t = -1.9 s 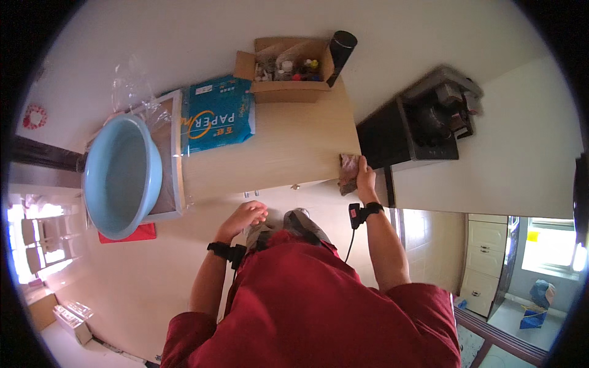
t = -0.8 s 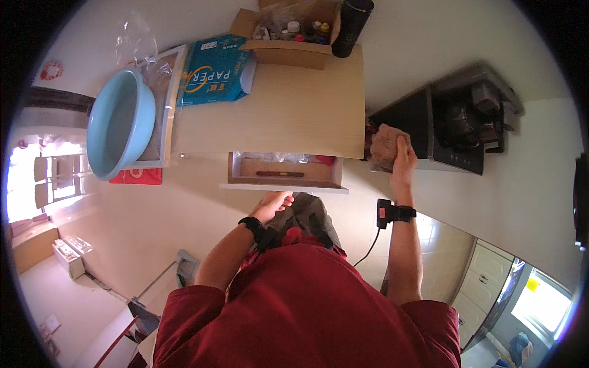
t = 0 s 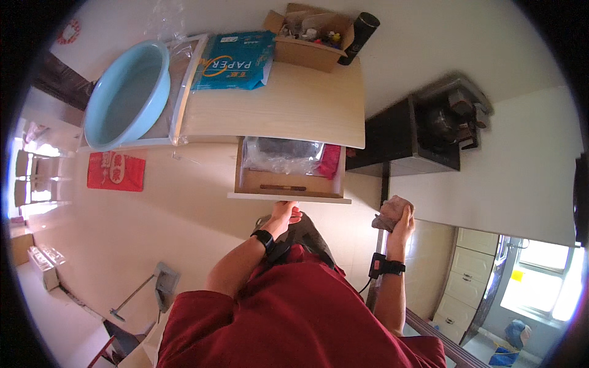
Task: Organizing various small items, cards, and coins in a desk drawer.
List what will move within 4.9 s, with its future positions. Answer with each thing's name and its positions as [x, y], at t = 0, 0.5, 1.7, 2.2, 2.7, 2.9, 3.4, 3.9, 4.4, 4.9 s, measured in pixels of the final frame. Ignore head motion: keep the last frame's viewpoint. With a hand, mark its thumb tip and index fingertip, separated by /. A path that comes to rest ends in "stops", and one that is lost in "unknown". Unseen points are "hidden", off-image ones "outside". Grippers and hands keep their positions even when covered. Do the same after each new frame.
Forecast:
brown cleaning rag: [391, 213] [384, 223] [346, 105] stops
clear bag with N95 mask pack: [283, 155] [283, 155] [279, 162] [286, 169] [287, 188] [288, 201] [279, 166] [286, 145] [286, 131] [265, 125]
left hand: [294, 199]/[294, 203] [295, 199]/[295, 204] [254, 162]/[253, 173] [254, 173]/[254, 180] [220, 191]/[226, 201] [229, 203]/[236, 198] [235, 193]/[236, 179] [250, 183]/[246, 169] [247, 175]/[242, 138] [226, 180]/[221, 166]
right hand: [407, 204]/[399, 201] [403, 213]/[395, 211] [308, 164]/[312, 177] [313, 173]/[311, 177] [320, 209]/[317, 198] [323, 224]/[321, 212] [340, 197]/[335, 173] [339, 186]/[335, 152] [339, 166]/[336, 139] [480, 259]/[541, 241]

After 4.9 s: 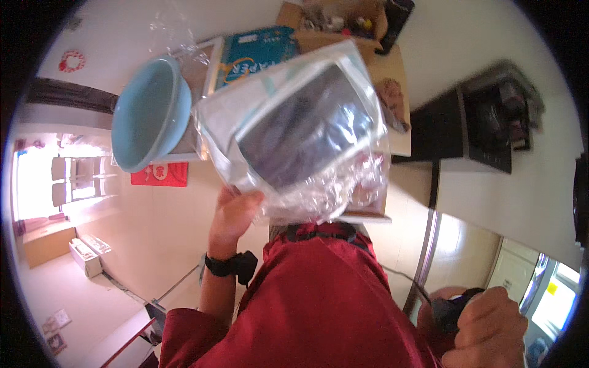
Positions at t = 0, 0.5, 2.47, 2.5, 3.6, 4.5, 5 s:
clear bag with N95 mask pack: [296, 132] [268, 100] [259, 80] stops
pink plastic bag: [373, 161] [373, 161] [373, 161] [373, 161] [373, 161] [353, 175] [319, 154]
left hand: [257, 192]/[252, 177] [233, 152]/[264, 137] [259, 128]/[272, 122] [260, 132]/[273, 126] [372, 169]/[357, 169] [340, 188]/[343, 184] [286, 167]/[300, 157]

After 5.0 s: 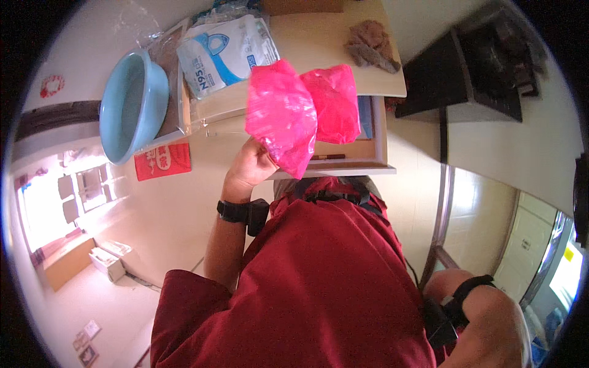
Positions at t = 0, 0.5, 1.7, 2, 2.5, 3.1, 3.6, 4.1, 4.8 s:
pink plastic bag: [299, 112] [332, 106] [319, 87] [309, 105] [313, 161] [308, 196] [317, 188] [315, 178] [315, 142]
left hand: [266, 131]/[281, 119] [311, 150]/[324, 123] [301, 119]/[295, 93] [280, 132]/[258, 110] [295, 167]/[294, 155] [278, 204]/[271, 182] [279, 200]/[268, 179] [272, 174]/[269, 169] [303, 166]/[303, 163]

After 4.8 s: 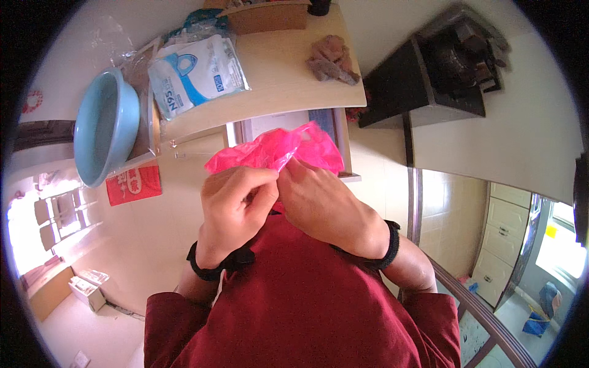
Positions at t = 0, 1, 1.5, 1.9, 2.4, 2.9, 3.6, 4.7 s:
pink plastic bag: [281, 153] [294, 168] [326, 157] [320, 159] [290, 138] [298, 148] hidden [282, 157]
left hand: [272, 178]/[271, 175] [341, 209]/[348, 205] [266, 154]/[272, 142] [268, 149]/[280, 144] [261, 143]/[277, 133] [260, 137]/[272, 129] unknown
right hand: [294, 194]/[286, 182] [289, 178]/[280, 161] [305, 161]/[298, 148] [305, 156]/[293, 134] [277, 147]/[266, 138] [321, 143]/[295, 133] [235, 190]/[223, 169] [304, 209]/[289, 189]

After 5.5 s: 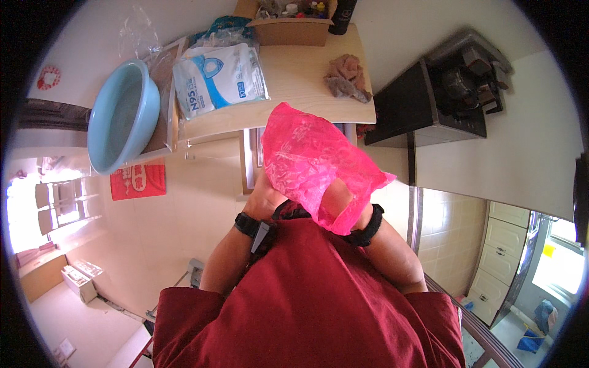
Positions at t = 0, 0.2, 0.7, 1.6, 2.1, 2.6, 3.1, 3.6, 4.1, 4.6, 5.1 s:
pink plastic bag: [318, 164] [312, 164] [313, 166] [277, 160] hidden hidden hidden [255, 180] [259, 175] [281, 183] [292, 179]
bunch of yellow and orange cards: hidden hidden hidden [288, 184] [356, 109] [304, 106] [296, 95] stops
left hand: [295, 170]/[303, 155] [299, 179]/[302, 158] [302, 175]/[303, 152] [247, 153]/[254, 139] unknown
right hand: [311, 188]/[300, 170] [304, 182]/[293, 164] [289, 175]/[278, 158] [316, 206]/[304, 190] [358, 109]/[362, 99] [303, 98]/[318, 86] [322, 151]/[304, 119] [311, 174]/[287, 136] [312, 179]/[299, 132] [335, 199]/[338, 142] [343, 203]/[351, 139]

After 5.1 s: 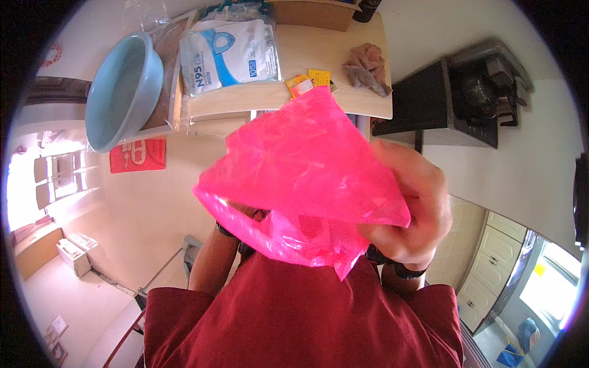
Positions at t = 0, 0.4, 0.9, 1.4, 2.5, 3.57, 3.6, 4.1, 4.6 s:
pink plastic bag: [306, 182] [318, 181] [328, 179] [330, 186] [334, 142] [328, 159] [327, 161] [301, 177] [324, 148]
right hand: [358, 212]/[378, 147] [369, 219]/[408, 155] [360, 236]/[407, 176] [365, 238]/[402, 182] [355, 205]/[397, 151] [368, 228]/[388, 175] [370, 227]/[389, 175] [359, 218]/[361, 184] [404, 221]/[438, 194]

